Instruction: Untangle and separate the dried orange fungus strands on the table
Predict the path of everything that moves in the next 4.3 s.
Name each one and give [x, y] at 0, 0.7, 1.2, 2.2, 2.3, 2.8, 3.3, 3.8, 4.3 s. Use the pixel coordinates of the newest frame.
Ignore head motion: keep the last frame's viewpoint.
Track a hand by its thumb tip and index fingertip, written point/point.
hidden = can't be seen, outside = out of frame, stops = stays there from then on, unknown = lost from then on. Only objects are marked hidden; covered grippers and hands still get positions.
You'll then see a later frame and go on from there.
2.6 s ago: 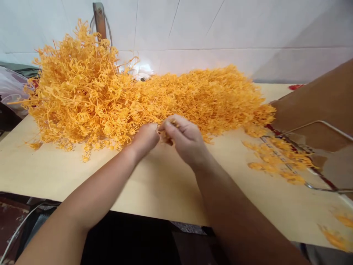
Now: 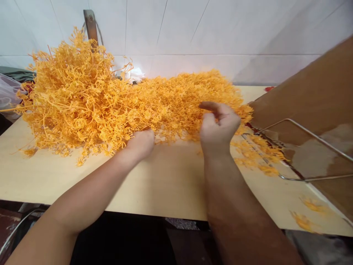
small orange fungus sprig: hidden [162, 132] [142, 159] hidden hidden hidden hidden hidden hidden
left hand: [146, 141]/[149, 140] [160, 126]/[170, 129] [147, 122]/[148, 125] [159, 131]/[157, 136] [155, 126]/[154, 131] [162, 128]/[155, 137] [157, 144]/[158, 142] [156, 119]/[163, 126] [155, 125]/[154, 128]

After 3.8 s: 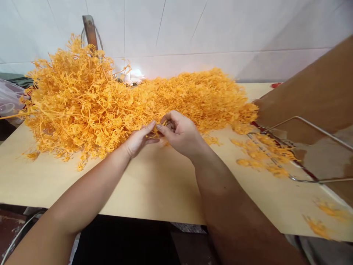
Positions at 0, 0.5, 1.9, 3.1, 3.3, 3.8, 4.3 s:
small orange fungus sprig: hidden hidden hidden [140, 166] [159, 135] hidden hidden
left hand: [155, 121]/[163, 128] [155, 127]/[154, 130] [154, 128]/[156, 129] [149, 126]/[149, 123] [152, 128]/[149, 125] [156, 132]/[157, 132] [153, 126]/[153, 126]
right hand: [157, 127]/[161, 127] [153, 137]/[152, 136] [156, 128]/[159, 127] [137, 164]/[151, 171] [158, 138]/[163, 143] [156, 116]/[162, 118] [150, 144]/[153, 149]

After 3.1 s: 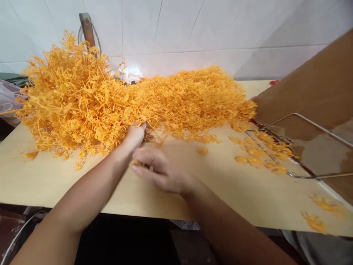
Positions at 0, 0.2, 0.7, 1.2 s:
small orange fungus sprig: [138, 163] [157, 132] hidden hidden
left hand: [147, 124]/[147, 121] [150, 126]/[148, 123] [155, 130]/[155, 130] [151, 124]/[151, 124]
right hand: [135, 162]/[149, 169] [156, 136]/[161, 140] [154, 113]/[160, 115] [148, 142]/[152, 147]

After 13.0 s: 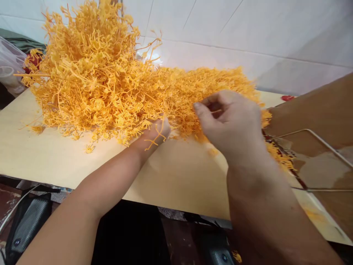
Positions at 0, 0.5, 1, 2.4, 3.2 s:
branched orange fungus strand: [152, 129] [152, 122] [166, 127] [153, 138] hidden
right hand: [188, 108]/[193, 113] [161, 122]/[169, 128] [194, 122]/[198, 130] [170, 133]/[172, 132] [172, 159]/[162, 156]

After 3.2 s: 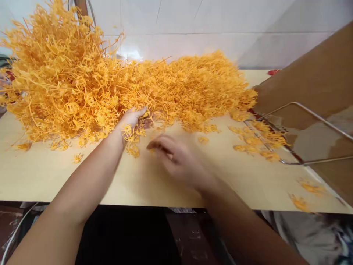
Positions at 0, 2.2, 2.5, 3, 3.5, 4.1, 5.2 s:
branched orange fungus strand: hidden [137, 135] [135, 135] [134, 135] [138, 136] [147, 136] [160, 127]
right hand: [159, 159]/[149, 157] [189, 105]/[199, 105] [146, 117]/[149, 111] [144, 130]/[147, 134] [141, 165]/[153, 172] [154, 129]/[159, 135] [187, 130]/[192, 138]

